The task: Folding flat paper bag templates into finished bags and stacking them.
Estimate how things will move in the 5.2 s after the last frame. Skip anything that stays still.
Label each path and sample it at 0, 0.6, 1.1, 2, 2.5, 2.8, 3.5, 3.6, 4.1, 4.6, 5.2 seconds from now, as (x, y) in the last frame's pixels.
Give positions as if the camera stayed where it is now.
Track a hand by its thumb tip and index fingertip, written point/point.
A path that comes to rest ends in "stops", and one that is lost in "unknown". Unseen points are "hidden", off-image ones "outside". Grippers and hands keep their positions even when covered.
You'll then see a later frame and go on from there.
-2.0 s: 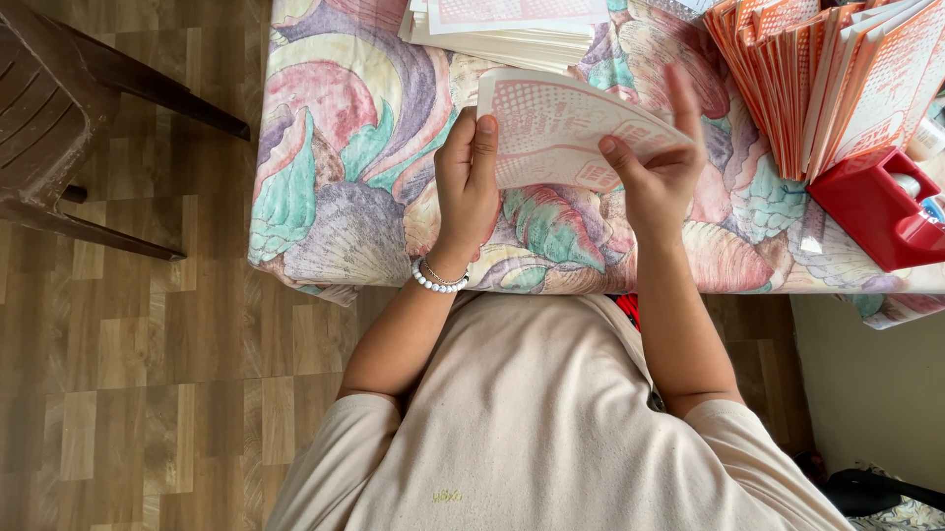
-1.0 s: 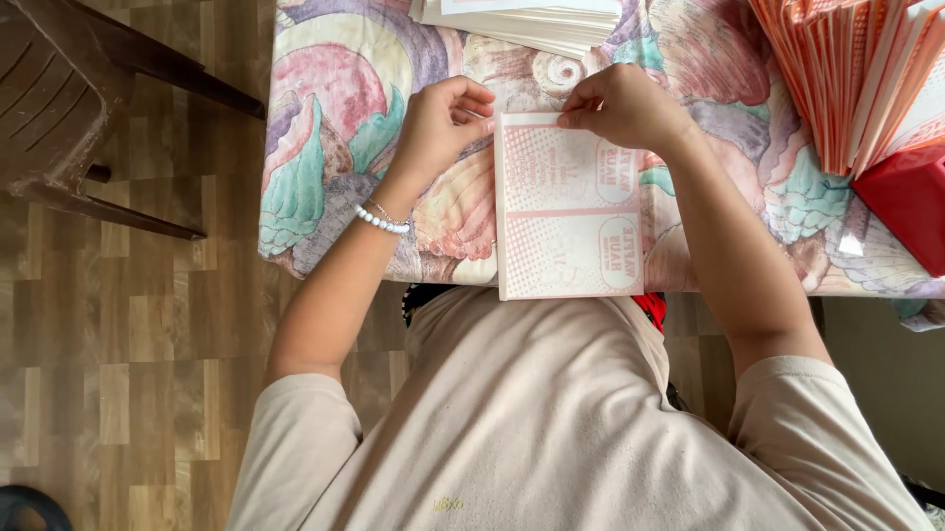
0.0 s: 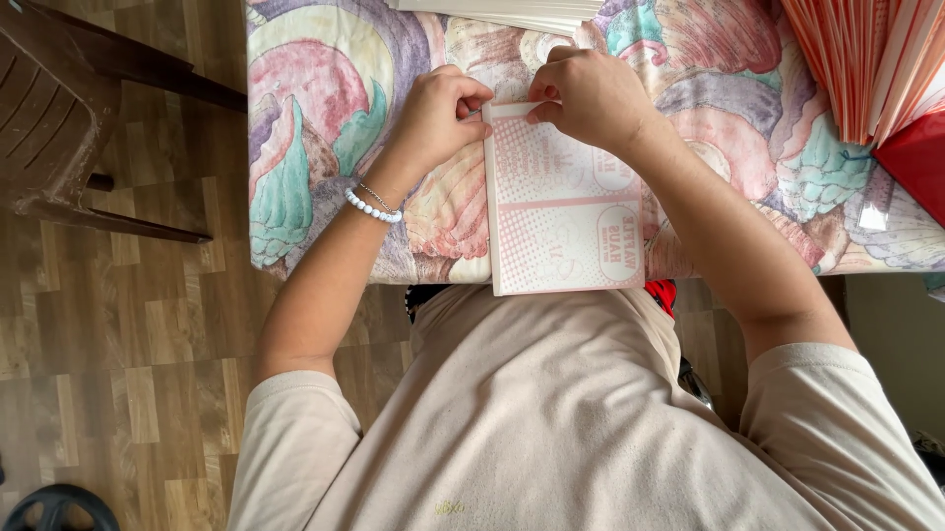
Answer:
orange and white Waffle Haus paper bag: (565, 198) (566, 198) (582, 128) (590, 209) (546, 203) (545, 200) (540, 191) (539, 191) (539, 195) stops
left hand: (489, 132)/(493, 97) (512, 134)/(490, 84) (477, 107)/(465, 142) (460, 175)/(461, 217) (466, 138)/(464, 178) (465, 132)/(464, 169) (454, 119)/(452, 86) (455, 120)/(453, 87) (452, 121)/(457, 89) (441, 126)/(465, 97) (449, 126)/(477, 91)
right hand: (527, 115)/(538, 101) (537, 103)/(539, 100) (641, 141)/(717, 20) (641, 186)/(680, 177) (583, 109)/(640, 39) (468, 124)/(470, 102) (454, 130)/(456, 110) (454, 132)/(459, 108) (488, 111)/(491, 109) (492, 113)/(486, 107) (500, 116)/(483, 119)

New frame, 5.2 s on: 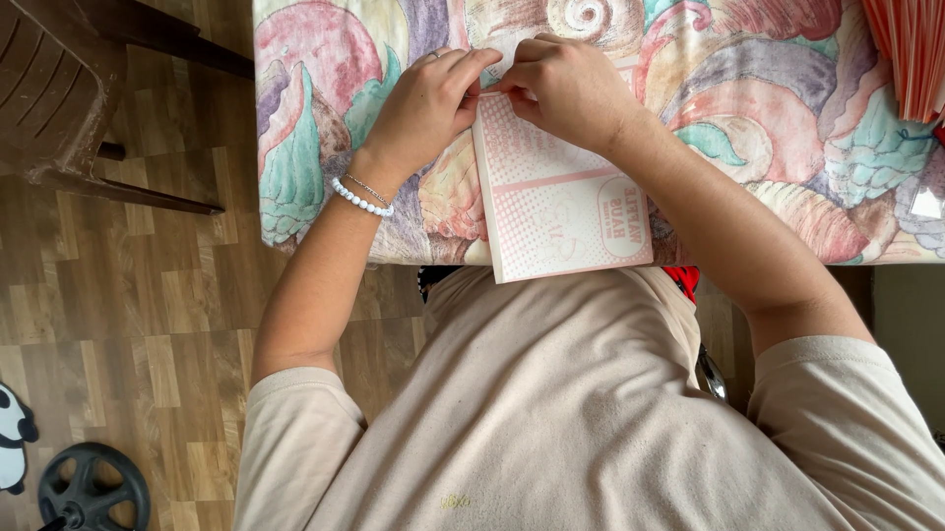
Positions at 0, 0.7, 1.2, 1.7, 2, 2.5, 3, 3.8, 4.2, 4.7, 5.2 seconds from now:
left hand: (466, 98)/(497, 59) (471, 114)/(488, 89) (470, 132)/(482, 104) (472, 122)/(480, 98) (471, 126)/(495, 82) (479, 114)/(506, 81) (499, 122)/(526, 77) (504, 123)/(533, 81) (499, 117)/(536, 92) (511, 120)/(544, 88) (523, 120)/(541, 80)
right hand: (521, 87)/(502, 90) (512, 93)/(531, 102) (509, 89)/(531, 102) (512, 87)/(533, 102) (515, 88)/(534, 102) (542, 83)/(561, 98) (571, 73)/(592, 87) (592, 73)/(602, 96) (604, 80)/(602, 98) (582, 77)/(587, 92) (614, 64)/(632, 89)

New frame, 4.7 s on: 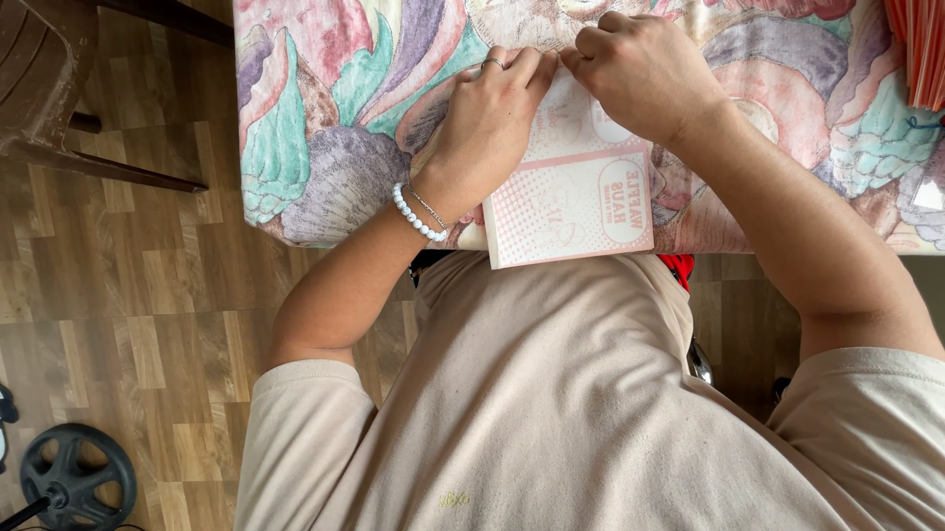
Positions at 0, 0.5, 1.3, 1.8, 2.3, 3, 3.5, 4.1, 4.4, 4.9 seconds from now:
orange and white Waffle Haus paper bag: (567, 158) (567, 159) (568, 159) (567, 157) (562, 163) (649, 109) (642, 121) (606, 195) (596, 236) (642, 193)
left hand: (509, 99)/(546, 66) (522, 100)/(542, 57) (521, 99)/(557, 55) (519, 98)/(555, 55) (518, 82)/(541, 66) (502, 138)/(510, 110) (518, 142)/(517, 125) (495, 136)/(497, 138) (525, 152)/(521, 175) (568, 189)/(570, 73)
right hand: (585, 55)/(589, 72) (619, 42)/(637, 69) (623, 61)/(589, 53) (692, 46)/(668, 63) (654, 107)/(665, 54) (667, 114)/(712, 86) (677, 124)/(718, 92) (716, 151)/(736, 134) (794, 225)/(830, 67) (635, 184)/(704, 26)

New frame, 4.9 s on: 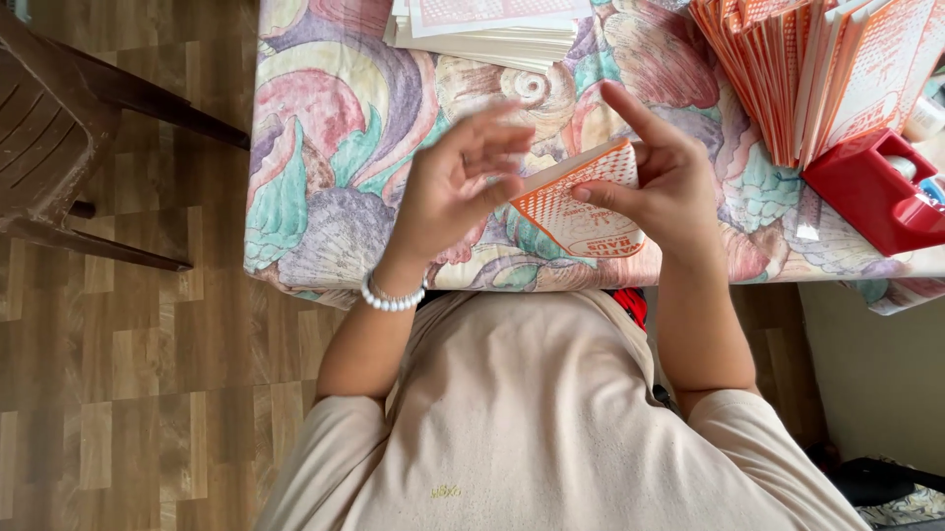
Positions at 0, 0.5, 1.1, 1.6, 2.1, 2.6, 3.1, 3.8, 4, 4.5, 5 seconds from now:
orange and white Waffle Haus paper bag: (582, 204) (584, 219) (560, 203) (560, 219) (576, 181) (532, 155) (530, 164) stops
left hand: (522, 186)/(517, 108) (533, 190)/(534, 168) (519, 166)/(497, 102) (524, 177)/(528, 166) (502, 144)/(505, 129) (445, 175)/(444, 171) (483, 197)/(492, 165) (484, 207)/(490, 164) (484, 210)/(489, 164) (493, 212)/(486, 156) (487, 210)/(485, 156)
right hand: (575, 196)/(607, 86) (617, 184)/(635, 134) (604, 193)/(618, 152) (610, 177)/(622, 164) (561, 152)/(611, 121) (502, 184)/(499, 183) (515, 204)/(518, 204) (523, 201)/(525, 206) (527, 199)/(525, 207) (509, 186)/(498, 160) (535, 145)/(530, 125)

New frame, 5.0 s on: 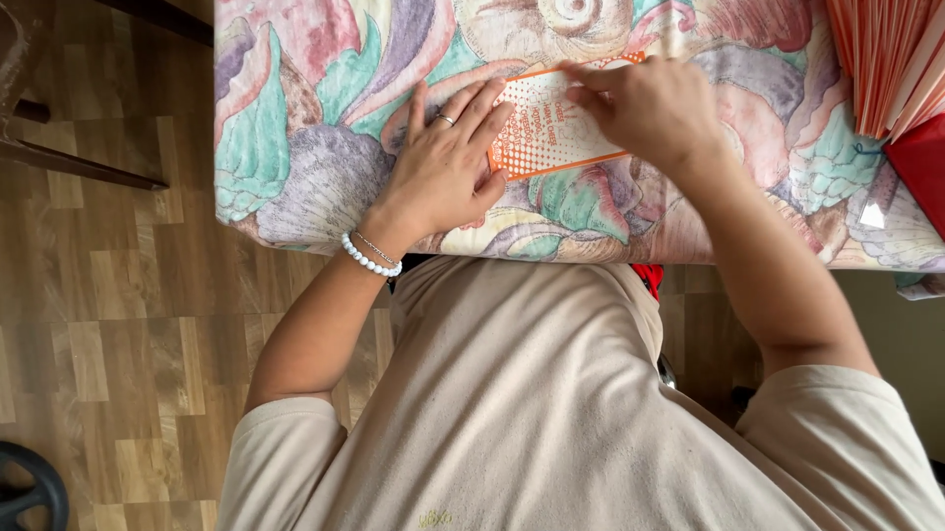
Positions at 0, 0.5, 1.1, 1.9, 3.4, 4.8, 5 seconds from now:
left hand: (507, 173)/(510, 104) (508, 174)/(510, 104) (509, 176)/(509, 106) (505, 174)/(518, 108) (459, 119)/(431, 54) outside outside
right hand: (571, 91)/(567, 63) (585, 152)/(587, 129) (552, 147)/(541, 95) (602, 71)/(637, 60) outside outside outside

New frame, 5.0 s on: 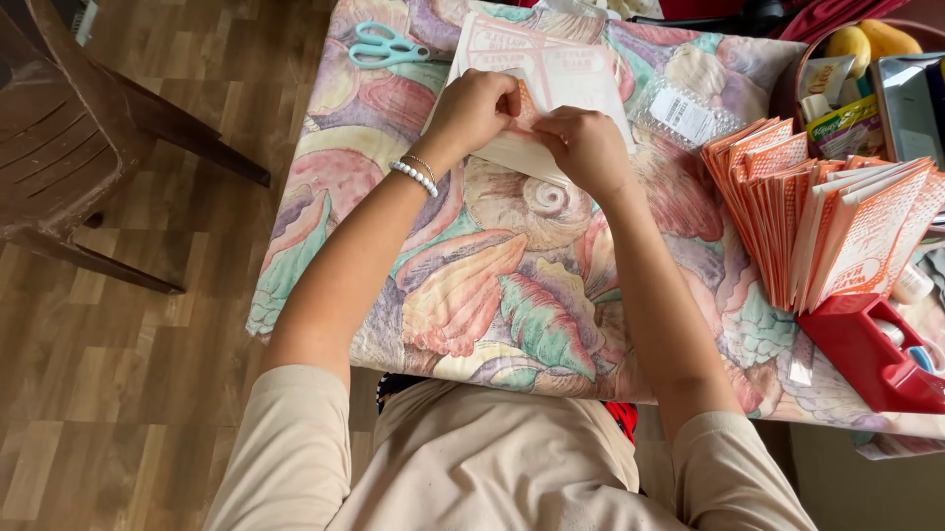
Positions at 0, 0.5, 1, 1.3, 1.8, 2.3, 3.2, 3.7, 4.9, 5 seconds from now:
bunch of flat paper bag templates: (534, 81) (529, 76) (540, 89) (537, 88) (573, 64) (585, 232) (569, 260) (567, 256) (576, 266) (571, 242)
left hand: (505, 117)/(511, 117) (527, 146)/(519, 141) (526, 140)/(518, 133) (523, 112)/(525, 117) (587, 126)/(564, 76) (515, 234)/(508, 249) (501, 251)/(500, 259) (486, 250)/(495, 249) (571, 240)/(586, 237) (581, 254)/(583, 201)
right hand: (538, 130)/(533, 132) (575, 98)/(570, 100) (562, 111)/(565, 123) (543, 130)/(552, 123) (567, 135)/(546, 145) (636, 302)/(757, 238) (602, 266)/(631, 255) (604, 269)/(631, 260) (595, 251)/(650, 195) (606, 249)/(644, 209)

